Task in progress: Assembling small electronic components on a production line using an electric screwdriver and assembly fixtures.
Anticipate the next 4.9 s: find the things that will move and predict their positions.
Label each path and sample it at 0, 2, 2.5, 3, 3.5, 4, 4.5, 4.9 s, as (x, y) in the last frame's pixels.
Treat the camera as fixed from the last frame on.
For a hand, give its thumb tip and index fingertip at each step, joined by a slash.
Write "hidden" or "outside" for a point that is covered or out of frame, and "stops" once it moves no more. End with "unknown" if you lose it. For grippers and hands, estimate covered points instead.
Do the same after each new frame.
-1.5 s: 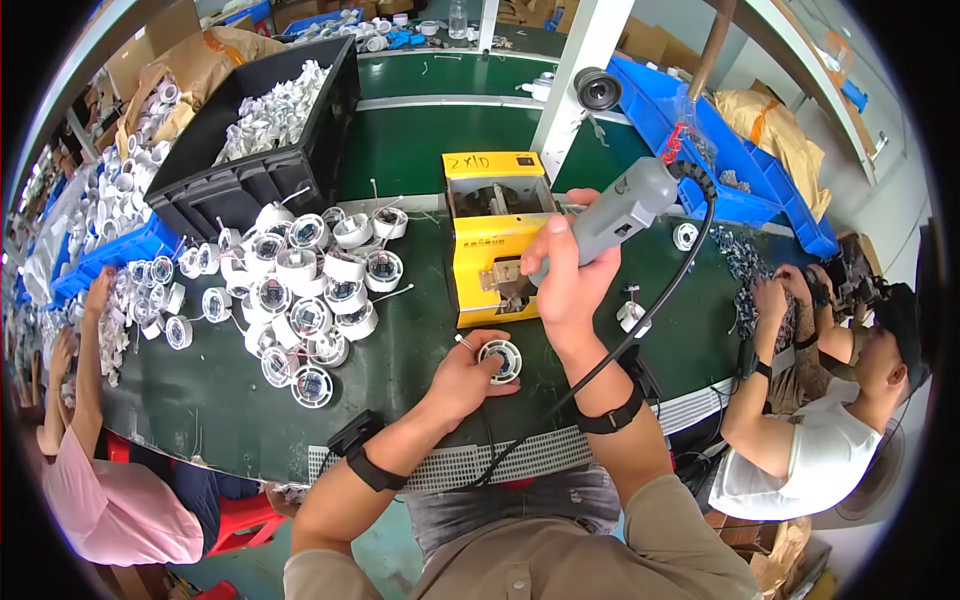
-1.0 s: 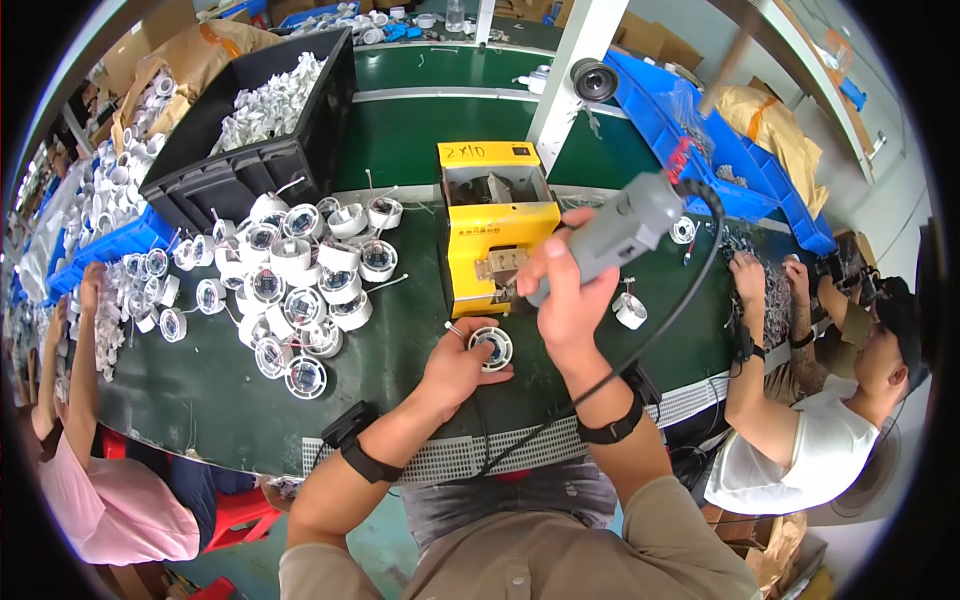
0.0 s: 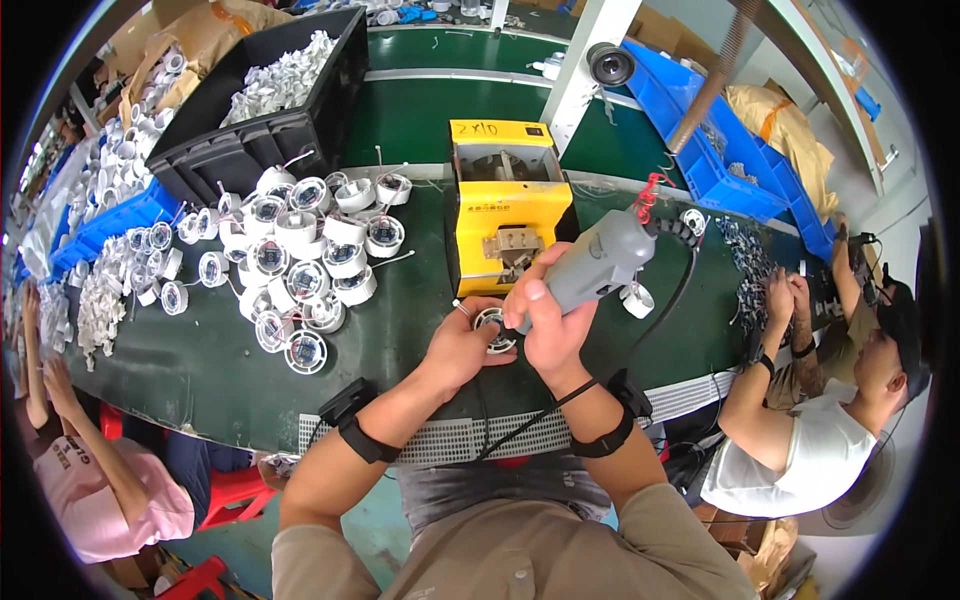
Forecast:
grey electric screwdriver: (594, 265) (442, 217) stops
white round housing with wires: (495, 330) (411, 264) stops
white round housing with wires: (638, 300) (583, 284) (567, 304) (548, 297) (555, 313) (548, 292) (558, 305) (568, 308)
left hand: (497, 324)/(504, 308) (594, 307)/(590, 260) (562, 316)/(580, 274) (516, 274)/(541, 276) (536, 303)/(555, 276) (515, 280)/(530, 261) (521, 298)/(546, 268) (526, 299)/(550, 266)
right hand: (532, 281)/(544, 253) (606, 285)/(602, 265) (607, 295)/(611, 295) (547, 317)/(556, 321) (566, 306)/(573, 307) (581, 300)/(579, 289) (545, 311)/(550, 297) (550, 315)/(560, 301)

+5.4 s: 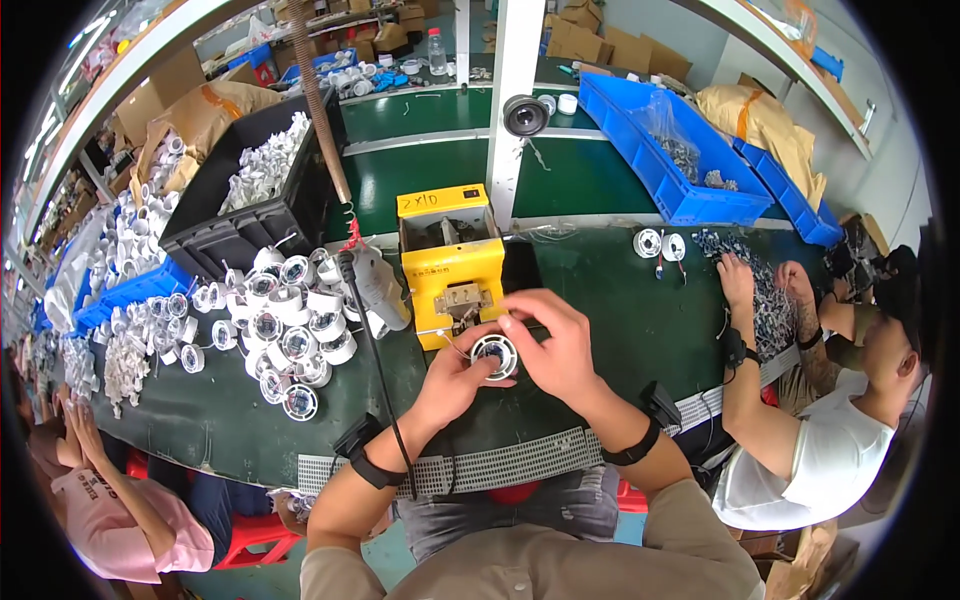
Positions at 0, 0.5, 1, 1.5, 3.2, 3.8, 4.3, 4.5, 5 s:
grey electric screwdriver: (377, 288) (422, 266) (527, 231) (520, 240) (552, 280) (555, 305) (377, 294) stops
white round housing with wires: (494, 357) (509, 356) (506, 362) (504, 363) (498, 363) (515, 358) hidden hidden hidden
left hand: (498, 357)/(504, 326) (512, 370)/(514, 342) (504, 358)/(510, 343) (501, 357)/(507, 343) (495, 357)/(503, 344) (507, 353)/(514, 335) (390, 344)/(384, 307) (383, 331)/(371, 294) (363, 335)/(361, 308)
right hand: (502, 328)/(503, 304) (384, 301)/(421, 232) (514, 248)/(506, 222) (510, 258)/(500, 234) (542, 303)/(522, 278) (548, 328)/(530, 293) (577, 274)/(577, 255) (609, 245)/(629, 229) (634, 249)/(656, 233)

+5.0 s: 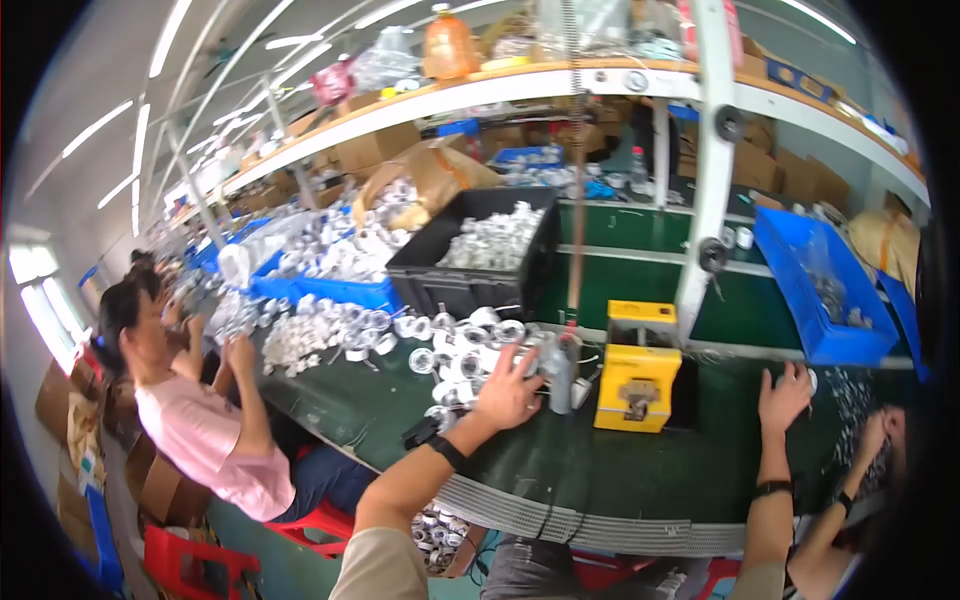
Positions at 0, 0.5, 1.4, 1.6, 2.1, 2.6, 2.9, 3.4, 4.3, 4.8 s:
grey electric screwdriver: (559, 374) (559, 374) (559, 374) (559, 374) (559, 374) (559, 374) (559, 374) (559, 374) (559, 374) (690, 365)
white round housing with wires: hidden hidden (616, 455) (612, 451) (613, 435) (612, 442) (611, 434) (612, 435) (609, 455) (610, 460)
left hand: (534, 402)/(541, 380) (505, 421)/(522, 385) (616, 476)/(632, 441) (614, 477)/(630, 435) (614, 450)/(628, 421) (600, 421)/(623, 420) (599, 424)/(618, 415) (600, 430)/(621, 409) (615, 453)/(621, 432) (614, 456)/(624, 444)
right hand: (768, 376)/(788, 363) (735, 406)/(740, 384) (637, 455)/(636, 433) (633, 458)/(629, 443) (643, 440)/(637, 442) (616, 447)/(623, 444) (632, 441)/(638, 429) (624, 446)/(623, 435) (612, 426)/(627, 400) (643, 377)/(674, 341)

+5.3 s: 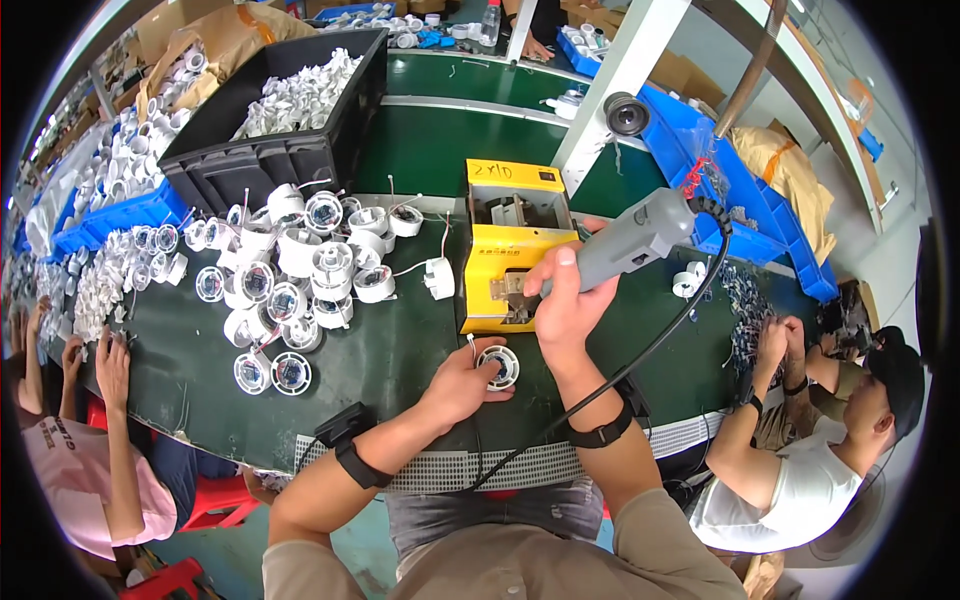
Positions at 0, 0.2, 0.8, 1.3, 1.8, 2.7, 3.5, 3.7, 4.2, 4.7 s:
grey electric screwdriver: (622, 247) (617, 242) (604, 302) (599, 313) (459, 252) stops
white round housing with wires: (497, 367) (497, 366) (497, 365) (499, 364) (336, 263) hidden hidden hidden hidden hidden
smartphone: (578, 279) (578, 279) (578, 279) (578, 279) (557, 269) (583, 305) (550, 390) (542, 394) (520, 395) (518, 384)
left hand: (498, 362)/(503, 346) (497, 363)/(504, 346) (497, 360)/(507, 346) (498, 356)/(507, 343) (351, 279)/(319, 237) (453, 369)/(450, 357) (491, 354)/(488, 342) (486, 349)/(484, 343) (479, 334)/(476, 330) (544, 481)/(577, 442)
right hand: (566, 248)/(586, 220) (562, 248)/(578, 222) (541, 320)/(556, 283) (528, 336)/(541, 298) (558, 277)/(588, 273) (571, 333)/(607, 303) (553, 436)/(579, 388) (552, 445)/(570, 400) (529, 438)/(529, 396) (674, 278)/(695, 261)

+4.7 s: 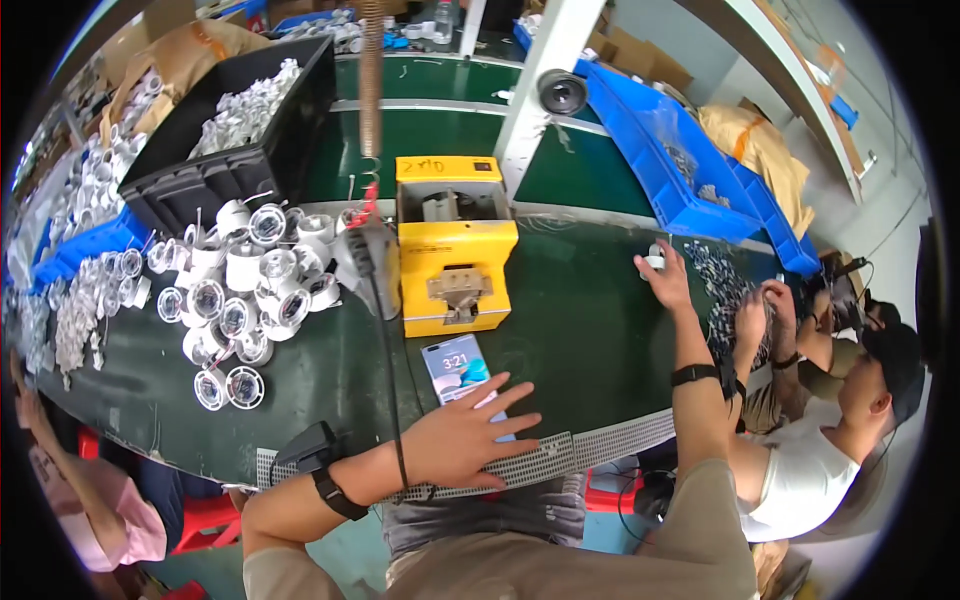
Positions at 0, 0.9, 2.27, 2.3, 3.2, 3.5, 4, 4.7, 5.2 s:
white round housing with wires: (654, 261) (565, 358) (412, 344) (414, 343) (409, 344) (410, 349) (409, 351) (421, 347) (413, 347)
white round housing with wires: (658, 249) (546, 329) stops
smartphone: (466, 387) (449, 402) stops
left hand: (506, 486)/(537, 444) (413, 346)/(409, 339) (416, 390)/(408, 325) (415, 388)/(405, 322) (420, 388)/(412, 303) (424, 392)/(411, 307) (418, 387)/(423, 313) (387, 314)/(431, 312) (433, 364)/(435, 314)
right hand: (638, 262)/(660, 243) (548, 377)/(560, 310) (465, 459)/(466, 409) (463, 461)/(464, 414) (467, 440)/(474, 398) (465, 440)/(474, 398) (460, 448)/(461, 402) (449, 387)/(452, 363) (482, 349)/(465, 338)

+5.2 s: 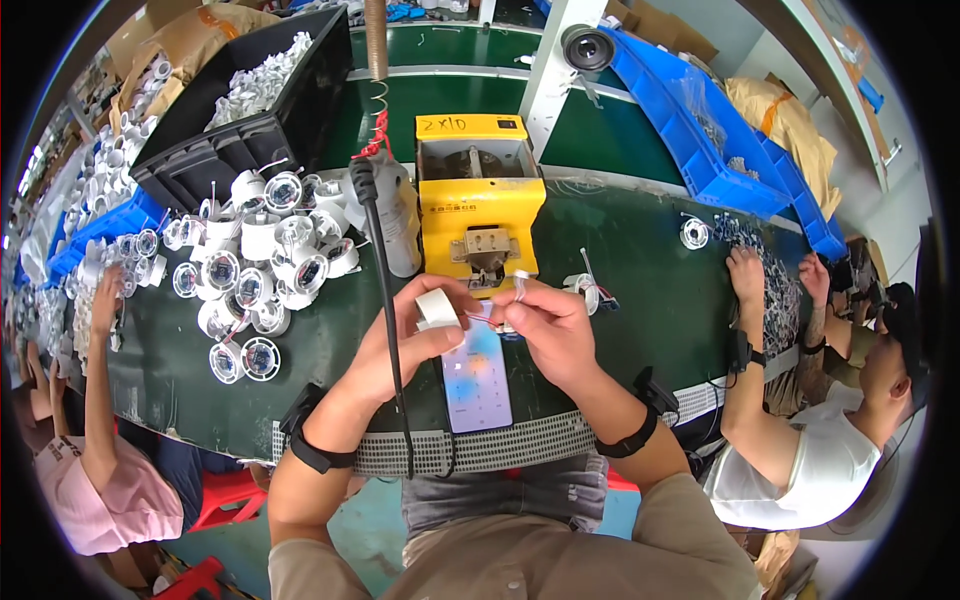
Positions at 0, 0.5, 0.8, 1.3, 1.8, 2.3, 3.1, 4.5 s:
white round housing with wires: (438, 312) (425, 313) (434, 321) (438, 324) (428, 319) (444, 324) (450, 329) (445, 307)
left hand: (459, 328)/(461, 277) (452, 351)/(442, 265) (469, 365)/(454, 266) (469, 374)/(459, 260) (452, 333)/(451, 285) (459, 326)/(456, 286) (429, 287)/(468, 291) (415, 282)/(446, 245)
right hand: (510, 314)/(493, 302) (484, 429)/(484, 393) (486, 430)/(486, 390) (493, 410)/(499, 374) (480, 419)/(482, 375) (479, 345)/(478, 321) (472, 333)/(482, 357) (487, 458)/(487, 427)

